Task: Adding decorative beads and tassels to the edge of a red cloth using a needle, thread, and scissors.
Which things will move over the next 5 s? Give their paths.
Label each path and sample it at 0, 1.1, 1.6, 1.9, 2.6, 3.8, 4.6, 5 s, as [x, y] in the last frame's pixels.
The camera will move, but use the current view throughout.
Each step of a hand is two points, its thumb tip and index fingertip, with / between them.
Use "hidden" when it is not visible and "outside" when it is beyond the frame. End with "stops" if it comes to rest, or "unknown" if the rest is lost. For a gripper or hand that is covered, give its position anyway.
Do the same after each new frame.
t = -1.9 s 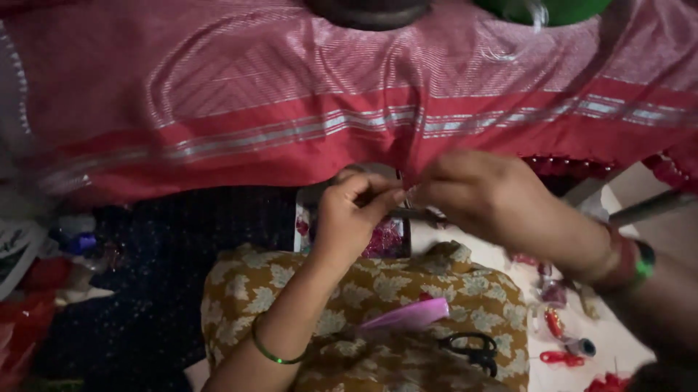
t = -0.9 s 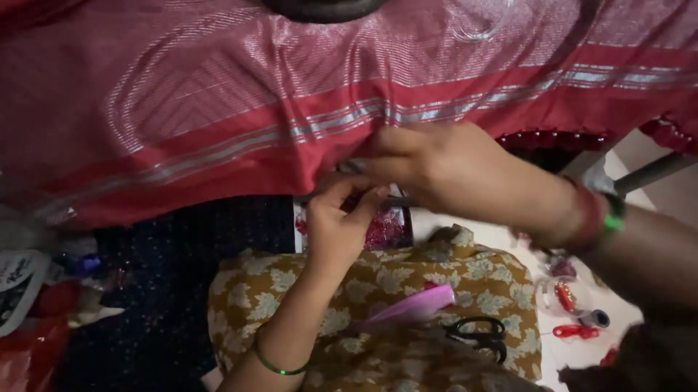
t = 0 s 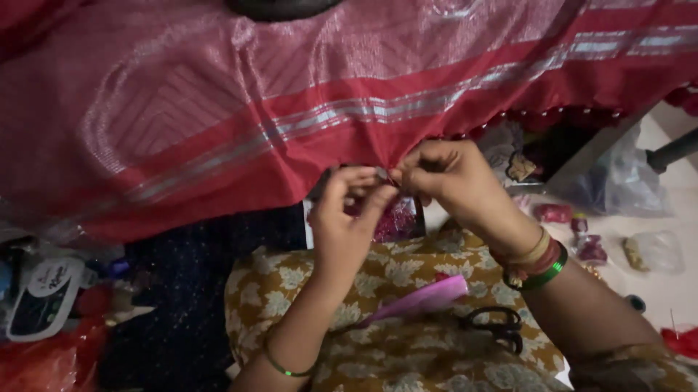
red cloth with silver stripes: [305, 98] [311, 102] [301, 101] [288, 100] [299, 102] [304, 95] [302, 100] [308, 102]
silver thread strand: [387, 177] [408, 186] [399, 191] [393, 195] [386, 180] [405, 182] [394, 187] [418, 179]
left hand: [384, 185]/[373, 178] [408, 195]/[406, 189] [388, 186]/[382, 188] [389, 194]/[388, 192] [381, 207]/[382, 193] [395, 185]/[392, 178] [384, 186]/[382, 187] [386, 180]/[380, 184]
right hand: [403, 173]/[399, 175] [443, 207]/[425, 194] [410, 193]/[388, 174] [405, 190]/[398, 177] [402, 200]/[402, 195] [429, 187]/[410, 177] [408, 189]/[397, 171] [443, 178]/[450, 176]

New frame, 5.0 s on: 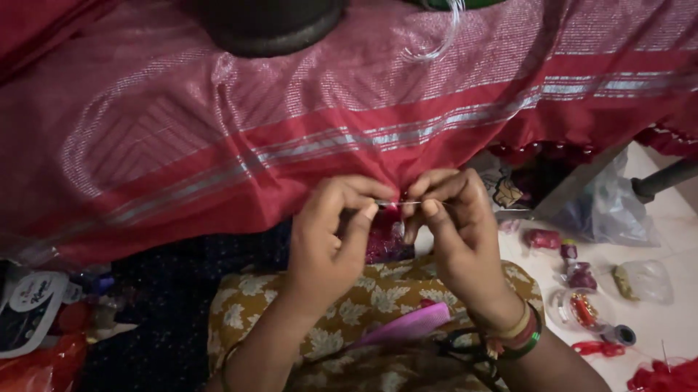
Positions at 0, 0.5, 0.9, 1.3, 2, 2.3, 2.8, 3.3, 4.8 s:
red cloth with silver stripes: [294, 125] [287, 116] [296, 119] [296, 117] [288, 106] [279, 107] [280, 111] [283, 112] [310, 112]
black-handled scissors: [456, 348] [456, 348] [484, 347] [477, 365] [449, 266] [456, 270] [454, 256] [512, 263] [478, 327]
silver thread strand: [399, 203] [384, 207] [377, 202] [364, 185] [349, 194] [343, 195] [345, 204] hidden hidden
left hand: [368, 203]/[361, 206] [381, 222]/[379, 220] [374, 216]/[367, 215] [362, 190]/[360, 193] [337, 201]/[334, 207] [329, 204]/[326, 209] [332, 211]/[330, 213] [335, 186]/[343, 176] [347, 225]/[358, 224]
right hand: [424, 202]/[431, 200] [395, 240]/[392, 231] [459, 373]/[444, 352] outside/[490, 370] [487, 322]/[484, 307] [490, 317]/[494, 307] [495, 297]/[486, 292] [539, 308]/[535, 284] [508, 350]/[489, 332]

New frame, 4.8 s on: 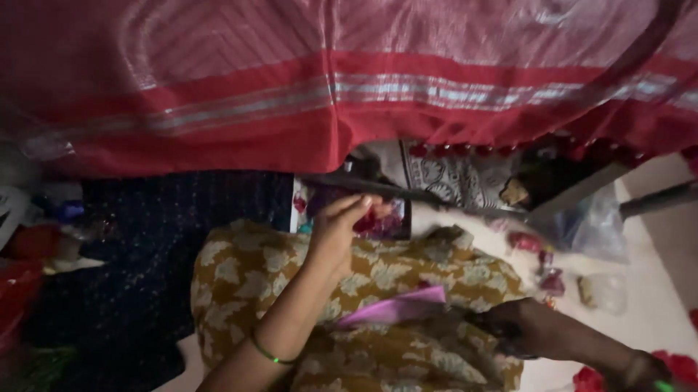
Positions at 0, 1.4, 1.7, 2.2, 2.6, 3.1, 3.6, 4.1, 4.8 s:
red cloth with silver stripes: [349, 71] [332, 84] [332, 84] [326, 85] [319, 72] [335, 75] [338, 78] [330, 77] [332, 72]
black-handled scissors: [478, 318] [440, 330] stops
needle with red thread: hidden [454, 243] [442, 236] [418, 222] [434, 209] [423, 157] [476, 143] [390, 242] [403, 178]
left hand: [366, 200]/[377, 201] [388, 171]/[388, 192] [383, 181]/[396, 193] [396, 198]/[400, 191] [391, 174]/[403, 193] [395, 160]/[405, 178] [404, 165]/[421, 174] [388, 184]/[403, 187] [391, 165]/[397, 178]
right hand: [500, 342]/[483, 324] [458, 235]/[460, 230] [409, 203]/[401, 197] [421, 212]/[410, 206] [437, 200]/[446, 193] [428, 168]/[436, 166] [490, 133]/[494, 131] [395, 259]/[407, 250] [411, 180]/[398, 182]

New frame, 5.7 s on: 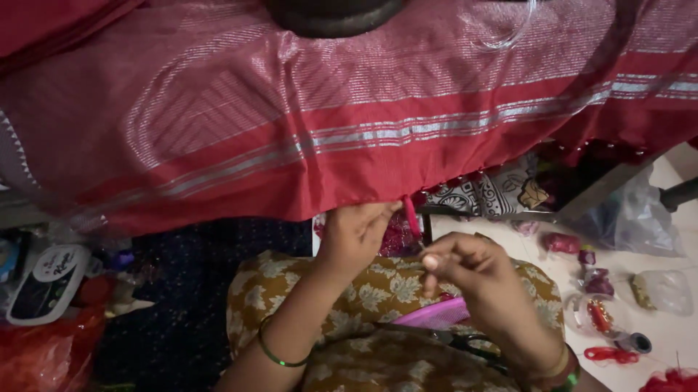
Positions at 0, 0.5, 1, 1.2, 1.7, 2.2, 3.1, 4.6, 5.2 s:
red cloth with silver stripes: [338, 114] [336, 111] [316, 163] [314, 173] [309, 149] [335, 104] [336, 112] [325, 111] [325, 101]
pink comb: [432, 316] [432, 316] [432, 316] [432, 316] [414, 306] [483, 220] [459, 297] [386, 330] [386, 330]
needle with red thread: [419, 240] [405, 205] [406, 205] [429, 266] [439, 283] [450, 304] stops
left hand: [391, 208]/[397, 200] [398, 202]/[414, 207] [394, 187]/[401, 190] [395, 189]/[401, 185] [390, 180]/[403, 189] [390, 178]/[398, 185] [399, 182]/[410, 194] [349, 224]/[355, 220] [346, 263]/[343, 244]
right hand: [430, 258]/[423, 257] [415, 202]/[404, 199] [411, 204]/[406, 202] [427, 264]/[424, 253] [425, 318]/[409, 299] [472, 219]/[446, 217] [461, 297]/[440, 293] [405, 177]/[392, 198] [409, 168]/[399, 184]

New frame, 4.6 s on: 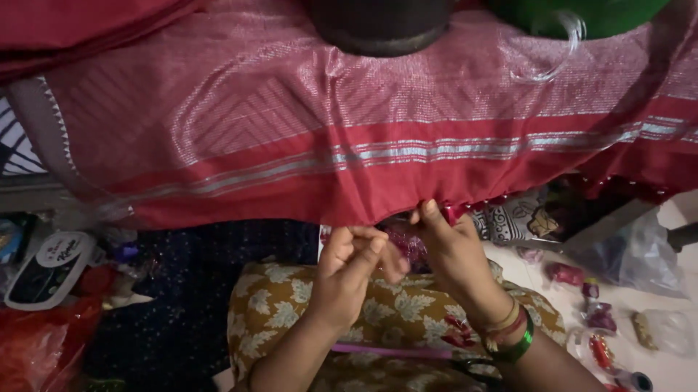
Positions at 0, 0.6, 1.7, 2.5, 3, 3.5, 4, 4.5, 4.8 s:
red cloth with silver stripes: [360, 131] [362, 122] [361, 125] [363, 131] [362, 133] [361, 132] [368, 125] [351, 125] [345, 118]
silver thread strand: hidden hidden hidden hidden hidden [555, 65] [444, 235] [410, 234] [408, 242]
left hand: [376, 243]/[381, 239] [366, 280]/[364, 260] [389, 212]/[396, 213] [415, 216]/[416, 213] [416, 213]/[423, 213] [418, 213]/[425, 212] [423, 210]/[434, 216] [393, 196]/[404, 196] [405, 201]/[417, 205]
right hand: [431, 203]/[415, 220] [437, 195]/[425, 209] [424, 220]/[408, 230] [426, 220]/[411, 225] [582, 145]/[555, 140] [578, 70]/[568, 74] [438, 281]/[436, 274] [601, 278]/[595, 278] [433, 269]/[424, 239]

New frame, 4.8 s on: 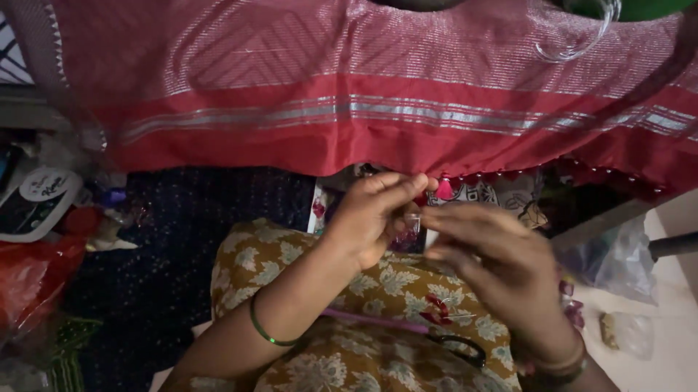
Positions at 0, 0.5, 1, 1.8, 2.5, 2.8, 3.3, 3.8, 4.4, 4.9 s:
red cloth with silver stripes: [365, 85] [376, 90] [380, 93] [382, 90] [385, 94] [384, 89] [388, 90] [384, 93] [397, 89] [391, 91]
silver thread strand: [416, 221] [424, 216] [431, 230] hidden hidden [417, 186] [417, 190] [417, 194] [421, 188] [425, 183]
left hand: [416, 180]/[428, 186] [412, 173]/[424, 178] [417, 182]/[418, 186] [416, 189]/[416, 187] [411, 183]/[409, 179] [405, 190]/[406, 182] [401, 184]/[399, 177] [401, 197]/[402, 187] [404, 191]/[409, 176] [418, 193]/[416, 184]
right hand: [441, 250]/[436, 218] [447, 270]/[444, 223] [486, 246]/[485, 211] [428, 179]/[408, 167] [421, 155]/[412, 142] [438, 199]/[431, 181] [408, 168]/[397, 156] [441, 202]/[431, 185] [419, 166]/[413, 156] [437, 184]/[432, 184]

